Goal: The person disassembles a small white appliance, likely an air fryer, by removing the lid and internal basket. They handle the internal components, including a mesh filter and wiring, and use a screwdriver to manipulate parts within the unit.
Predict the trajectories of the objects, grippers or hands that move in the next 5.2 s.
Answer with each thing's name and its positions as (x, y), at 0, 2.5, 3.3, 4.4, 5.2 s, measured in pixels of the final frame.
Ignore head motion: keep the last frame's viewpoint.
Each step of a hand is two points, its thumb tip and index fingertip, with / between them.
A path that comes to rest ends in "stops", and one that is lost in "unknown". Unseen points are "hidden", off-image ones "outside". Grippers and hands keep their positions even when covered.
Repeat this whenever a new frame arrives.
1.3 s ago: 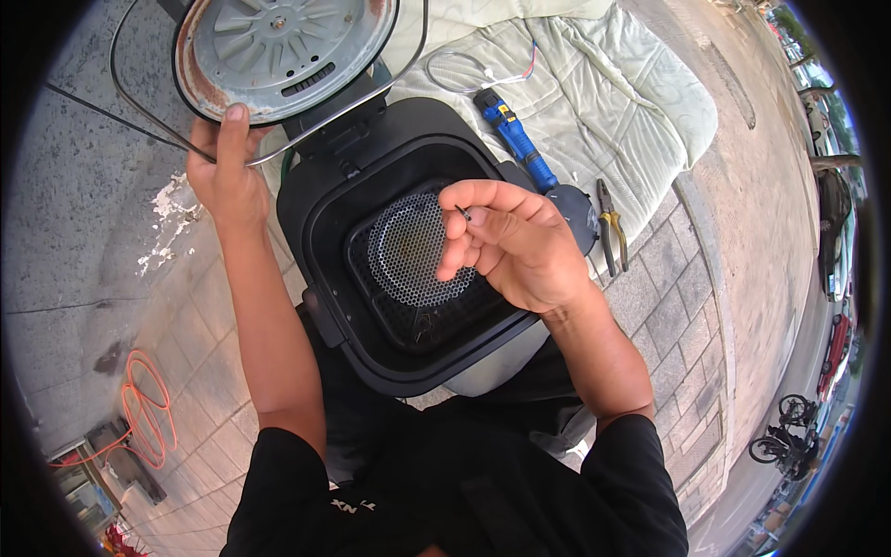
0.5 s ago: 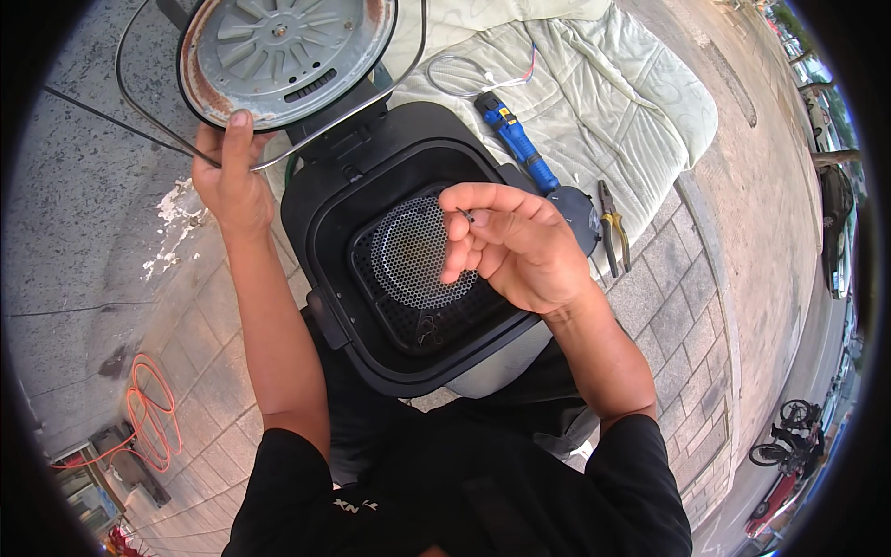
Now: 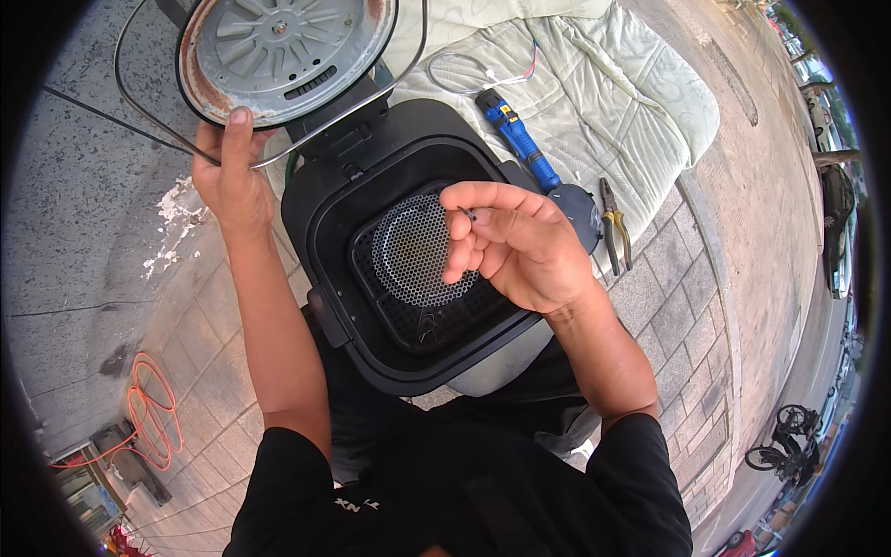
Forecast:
left hand: (237, 114)/(234, 98) (226, 174)/(217, 155) (421, 247)/(423, 240) (424, 250)/(432, 252) (423, 244)/(439, 234)

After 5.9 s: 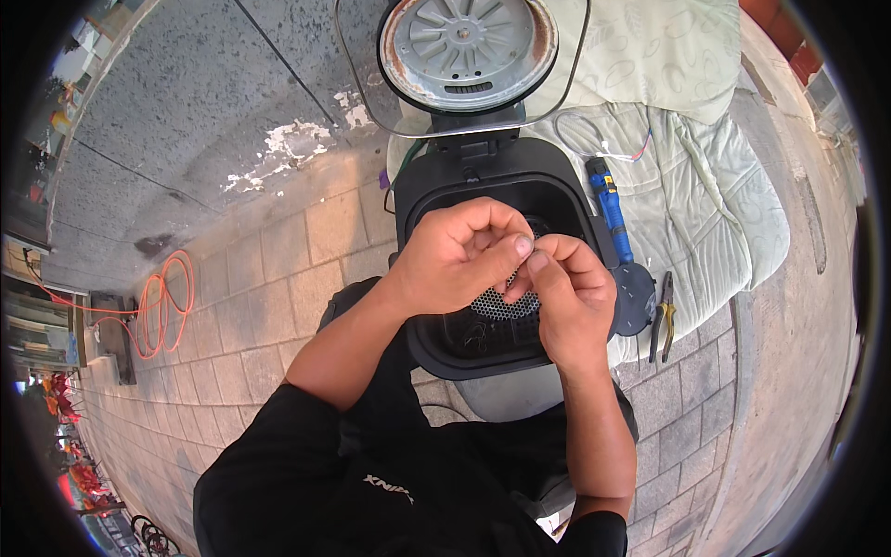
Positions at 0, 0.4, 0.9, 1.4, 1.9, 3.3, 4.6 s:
left hand: (522, 246)/(529, 245) (518, 243)/(524, 241) (518, 235)/(522, 237) (516, 238)/(521, 234) (515, 249)/(522, 240) (510, 239)/(513, 240) (510, 235)/(510, 242)
right hand: (537, 258)/(527, 258) (535, 257)/(529, 251) (541, 256)/(534, 253) (542, 254)/(524, 250) (542, 255)/(535, 250) (541, 249)/(530, 249) (538, 251)/(519, 242)

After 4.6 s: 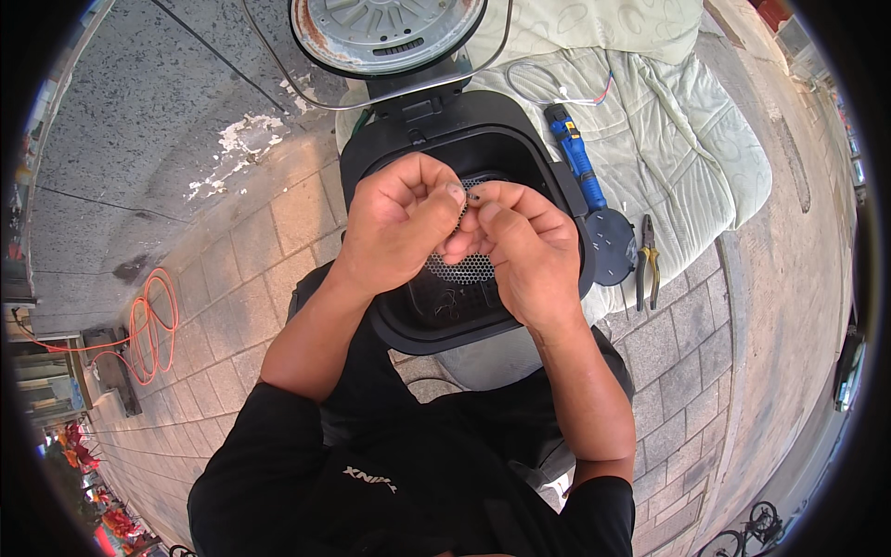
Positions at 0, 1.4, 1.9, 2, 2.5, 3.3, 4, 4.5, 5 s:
glass air fryer lid with metal reflector and motor: (386, 15) (386, 15) (386, 15) (386, 15) (386, 15) (386, 15) (386, 15) (386, 15) (399, 2)
left hand: (456, 193)/(456, 200) (454, 191)/(457, 197) (446, 187)/(459, 196) (439, 185)/(456, 193) (446, 182)/(448, 197) (377, 130)/(393, 147) (347, 126)/(369, 138) (300, 116)/(289, 103) (303, 100)/(304, 92)
right hand: (490, 206)/(468, 199) (490, 203)/(471, 198) (488, 196)/(470, 202) (487, 196)/(469, 202) (493, 202)/(486, 208) (618, 268)/(615, 268) (642, 242)/(642, 239) (652, 200)/(662, 182) outside

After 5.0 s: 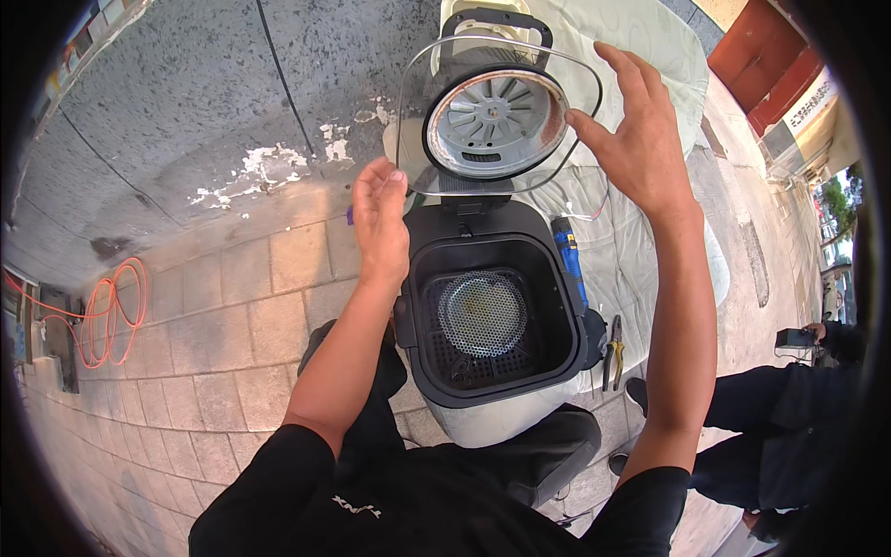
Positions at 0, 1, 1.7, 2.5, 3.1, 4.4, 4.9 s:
glass air fryer lid with metal reflector and motor: (494, 118) (497, 152) (508, 173) (500, 130) (500, 130) (499, 144) (515, 279)
left hand: (396, 174)/(387, 162) (516, 83)/(515, 77) (517, 100)/(513, 105) (469, 143)/(446, 38) (474, 142)/(444, 48) (457, 180)/(430, 89) (437, 288)/(461, 239)
right hand: (587, 110)/(606, 49) (573, 164)/(568, 131) (576, 194)/(584, 148) (561, 120)/(577, 100) (562, 120)/(587, 98) (546, 195)/(584, 187) (584, 345)/(541, 288)

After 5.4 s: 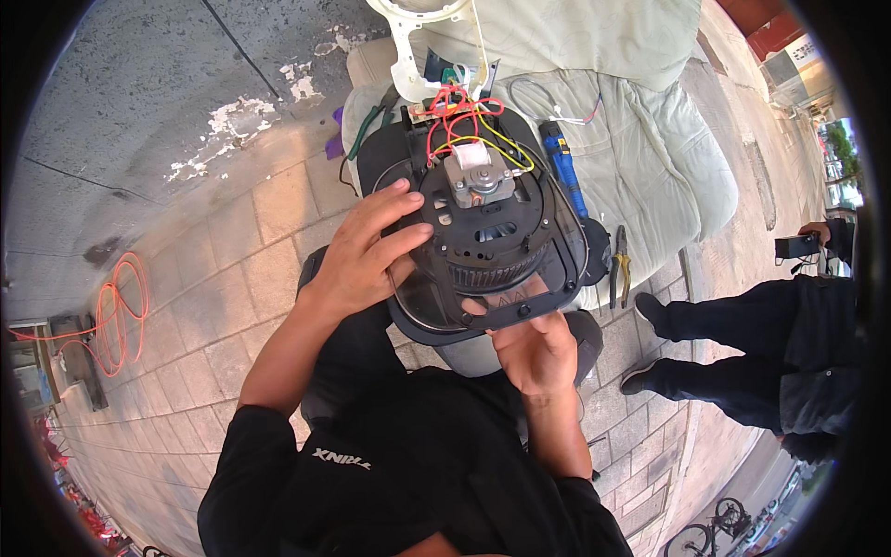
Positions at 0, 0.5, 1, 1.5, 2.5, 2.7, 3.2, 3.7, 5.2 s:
glass air fryer lid with metal reflector and motor: (486, 226) (484, 238) (501, 253) (511, 262) (511, 268) (513, 269) (509, 269) (474, 261) (427, 31)
left hand: (403, 249)/(426, 226) (400, 264)/(421, 231) (407, 262)/(425, 239) (419, 267)/(431, 246) (421, 275)/(431, 253) (421, 276)/(432, 253) (424, 275)/(432, 252) (412, 269)/(417, 250) (297, 36)/(305, 15)
right hand: (544, 308)/(502, 256) (536, 313)/(507, 262) (530, 312)/(512, 270) (532, 318)/(514, 281) (526, 317)/(511, 285) (527, 322)/(511, 287) (526, 323)/(510, 291) (516, 315)/(505, 275) (493, 303)/(475, 265)

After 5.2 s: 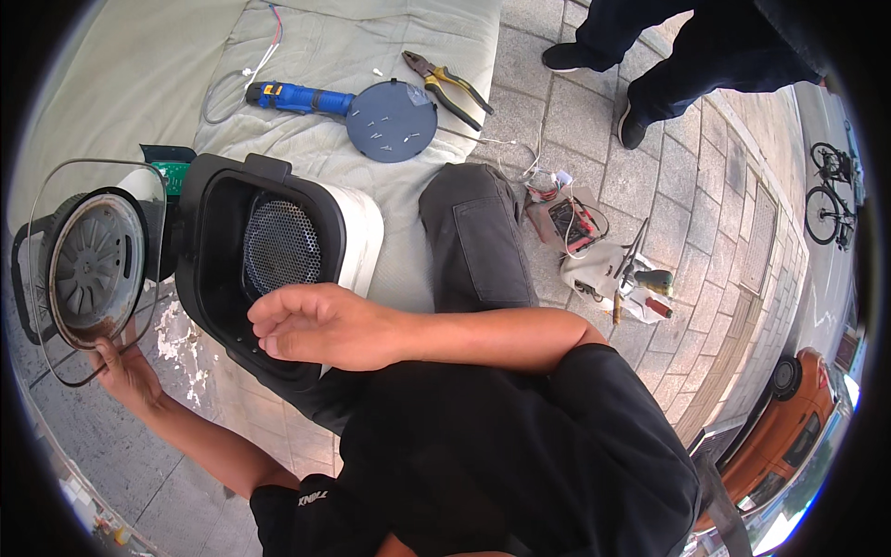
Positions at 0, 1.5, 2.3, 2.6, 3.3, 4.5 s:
curved heating tube with white wires: (529, 173) (519, 181) (521, 150) (562, 142) (619, 187) (635, 202)
left hand: (97, 343)/(90, 320) (87, 363)/(83, 340) (193, 401)/(192, 395) (228, 380)/(228, 371) (241, 369)/(238, 355) (243, 369)/(237, 356)
right hand: (275, 348)/(255, 324) (504, 187)/(515, 181) (504, 161)/(510, 161) (534, 176)/(543, 168) (562, 246)/(581, 237) (570, 268)/(587, 262)

